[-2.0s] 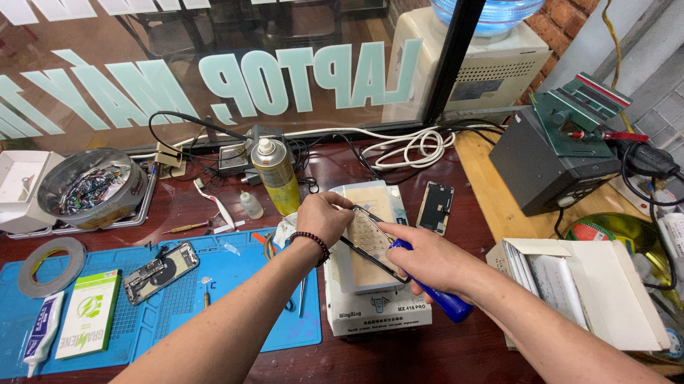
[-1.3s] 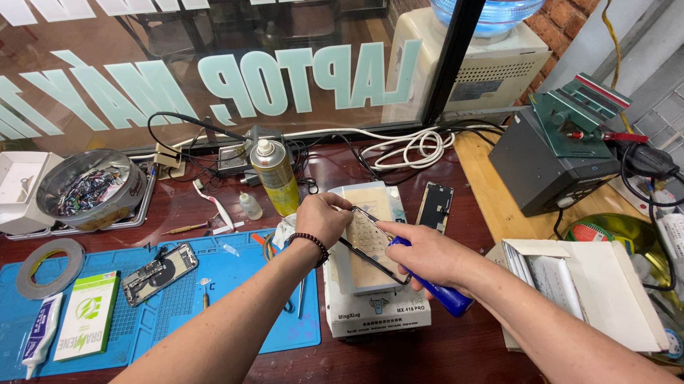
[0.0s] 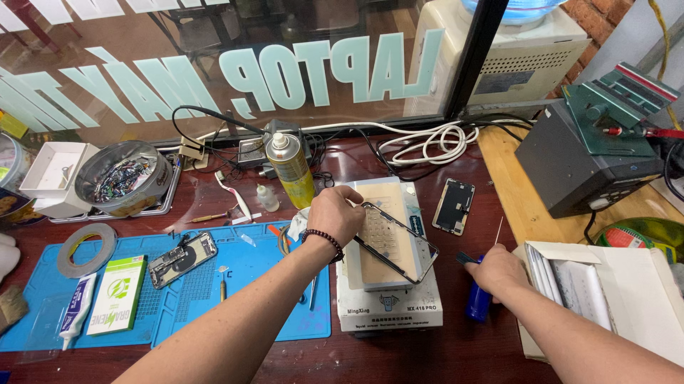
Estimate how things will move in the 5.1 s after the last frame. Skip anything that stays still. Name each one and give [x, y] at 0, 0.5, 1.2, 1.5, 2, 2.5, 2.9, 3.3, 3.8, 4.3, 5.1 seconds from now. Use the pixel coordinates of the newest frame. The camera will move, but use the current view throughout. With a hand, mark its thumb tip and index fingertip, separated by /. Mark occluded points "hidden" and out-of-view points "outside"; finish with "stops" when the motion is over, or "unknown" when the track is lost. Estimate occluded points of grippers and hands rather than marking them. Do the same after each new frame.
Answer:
blue rotary glue-removal tool: [483, 279] [483, 298] stops
metal tweezers: [313, 290] [313, 290] [313, 290] [313, 290] [313, 290] [313, 273] [307, 243] [392, 183] [382, 206] stops
left hand: [357, 210]/[358, 202] [360, 201]/[355, 202] [265, 244]/[262, 248] [261, 276]/[255, 274] [292, 274]/[282, 274] [311, 279]/[304, 276] [312, 248]/[311, 250] [363, 210]/[361, 210] [371, 206]/[367, 201] stops
right hand: [465, 265]/[494, 264] [461, 212]/[470, 203] [409, 198]/[406, 191] [387, 191]/[385, 183] [370, 200]/[371, 195] [377, 202]/[378, 196] [355, 196]/[352, 196] [389, 186]/[387, 192] [388, 212]/[387, 203] stops

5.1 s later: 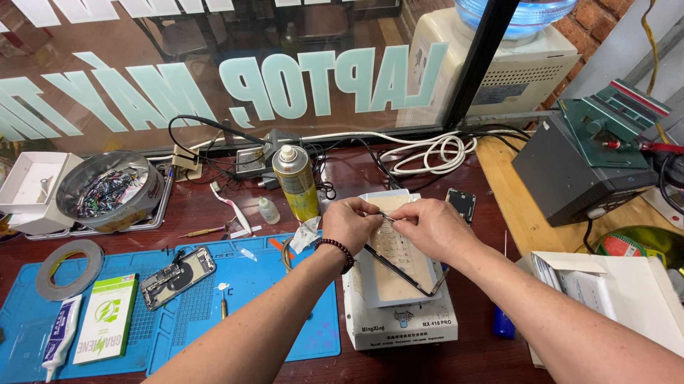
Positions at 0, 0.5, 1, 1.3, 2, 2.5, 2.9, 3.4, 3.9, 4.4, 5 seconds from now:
metal tweezers: [391, 219] [394, 219] [393, 220] [392, 219] [392, 209] [385, 206] [401, 197] [410, 204] [413, 209] [418, 213] [419, 212]
left hand: [380, 220]/[376, 214] [379, 219]/[374, 213] [379, 220]/[375, 213] [380, 218]/[375, 213] [377, 218]/[376, 213] [372, 222]/[370, 216] [373, 218]/[370, 215] [372, 207]/[369, 203] [378, 206]/[371, 197] [387, 207]/[381, 201] [380, 205]/[376, 201]
right hand: [396, 227]/[395, 219] [400, 227]/[393, 217] [397, 226]/[393, 218] [395, 225]/[392, 218] [386, 216]/[382, 205] [384, 214]/[385, 208] [393, 207]/[391, 199] [391, 211]/[387, 212] [392, 211]/[385, 210] [400, 215]/[392, 212] [396, 210]/[390, 209]

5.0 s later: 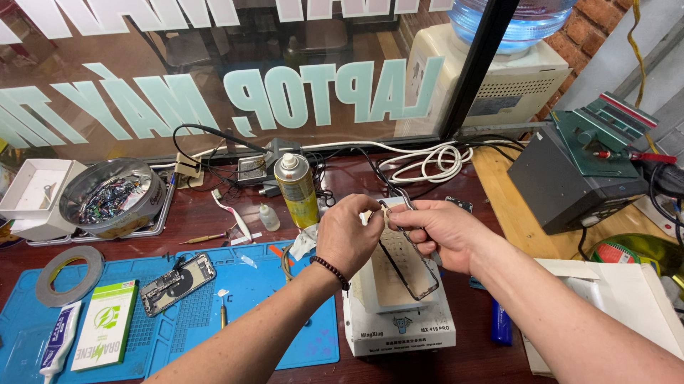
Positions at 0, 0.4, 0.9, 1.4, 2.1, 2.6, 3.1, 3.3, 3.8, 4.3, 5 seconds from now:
black phone screen bezel frame: [405, 254] [405, 259] [402, 269] [398, 272] [399, 270] [396, 269] [412, 249] [408, 253] [406, 253] [408, 254] [410, 257]
metal tweezers: [417, 219] [419, 217] [392, 223] [394, 231] [391, 231] [405, 222] [419, 227] [418, 224] [416, 223] [416, 221] [414, 213]
left hand: [379, 212]/[376, 208] [379, 212]/[377, 204] [368, 225]/[370, 219] [369, 225]/[372, 221] [371, 227]/[374, 224] [368, 225]/[370, 222] [380, 210]/[374, 206] [380, 203]/[376, 201] [379, 205]/[376, 202] [382, 210]/[376, 207] [383, 213]/[378, 213]
right hand: [395, 217]/[389, 216] [399, 218]/[396, 218] [394, 227]/[391, 221] [395, 238]/[395, 235] [394, 236]/[395, 232] [396, 234]/[396, 244] [391, 213]/[397, 223] [395, 208]/[399, 216] [392, 211]/[392, 215] [392, 213]/[394, 219] [395, 216]/[400, 225]

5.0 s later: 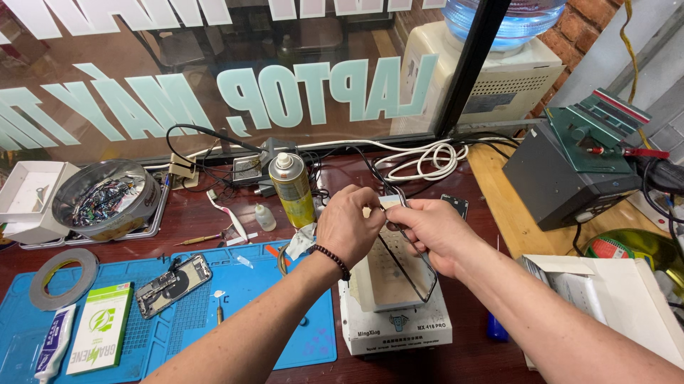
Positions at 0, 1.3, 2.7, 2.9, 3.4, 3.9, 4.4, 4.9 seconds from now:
black phone screen bezel frame: [406, 255] [387, 247] stops
metal tweezers: [409, 211] [418, 209] [460, 220] [472, 218] [450, 217] [433, 244] stops
left hand: [378, 211]/[374, 211] [342, 208]/[341, 208] [346, 236]/[346, 240] [306, 269]/[306, 260] [305, 299]/[293, 266] [354, 266]/[357, 260] [362, 265]/[364, 261] [362, 265]/[365, 261]
right hand: [390, 214]/[395, 223] [399, 217]/[401, 221] [443, 208]/[436, 205] [453, 211]/[446, 210] [433, 217]/[432, 226] [413, 257]/[413, 249] stops

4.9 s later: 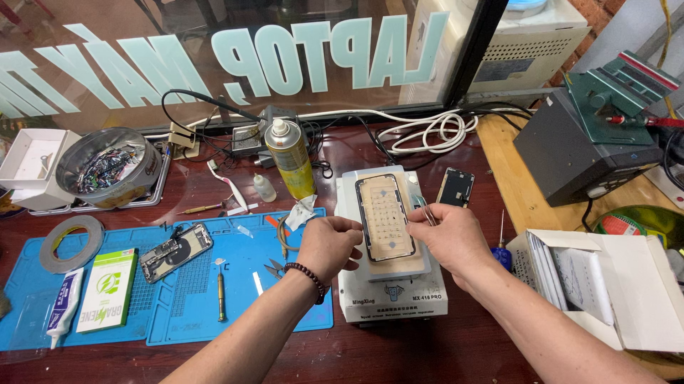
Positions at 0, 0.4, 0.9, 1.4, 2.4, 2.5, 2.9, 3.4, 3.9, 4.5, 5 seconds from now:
black phone screen bezel frame: [385, 219] [385, 221] [366, 227] stops
metal tweezers: [430, 217] [425, 207] [406, 173] [402, 200] [376, 187] [376, 187] [381, 190] [387, 195] [403, 204] [391, 197] [392, 199]
left hand: [359, 236]/[362, 232] [359, 188]/[349, 179] [361, 188]/[361, 180] [365, 193]/[364, 188] stops
right hand: [409, 230]/[409, 226] [414, 206]/[415, 231] [408, 175]/[405, 175] [403, 203]/[402, 198] [382, 188]/[381, 190] [382, 188]/[381, 189] [385, 192]/[383, 193] [395, 200]/[395, 202] [406, 207]/[408, 206] [397, 201]/[396, 199] [398, 202]/[398, 203]

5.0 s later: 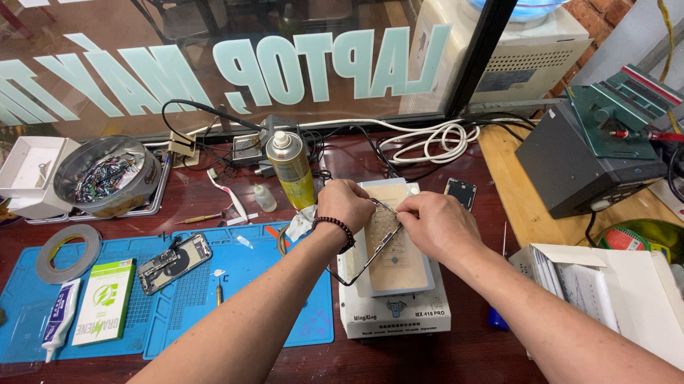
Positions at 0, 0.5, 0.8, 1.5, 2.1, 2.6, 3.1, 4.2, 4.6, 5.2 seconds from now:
black phone screen bezel frame: [363, 239] [374, 230] [382, 228] [386, 235] [386, 235] [386, 235] [386, 235] [386, 235] hidden hidden
metal tweezers: [394, 212] [454, 203] [476, 250] [433, 182] [325, 241] [222, 257] hidden [185, 324] stops
left hand: [369, 205]/[365, 201] [370, 192]/[364, 190] [368, 194]/[359, 183] [429, 195]/[426, 203] [323, 257]/[326, 257] [232, 266]/[230, 263] [210, 294]/[202, 289] [185, 244]/[186, 243] [53, 231]/[56, 237] outside
right hand: [401, 215]/[400, 216] [453, 205]/[450, 210] [465, 215]/[462, 220] [438, 172]/[431, 177] [334, 208]/[338, 214] [282, 203]/[281, 213] [292, 275]/[297, 280] [193, 233]/[198, 239] [33, 224]/[42, 230] [23, 230]/[29, 235]

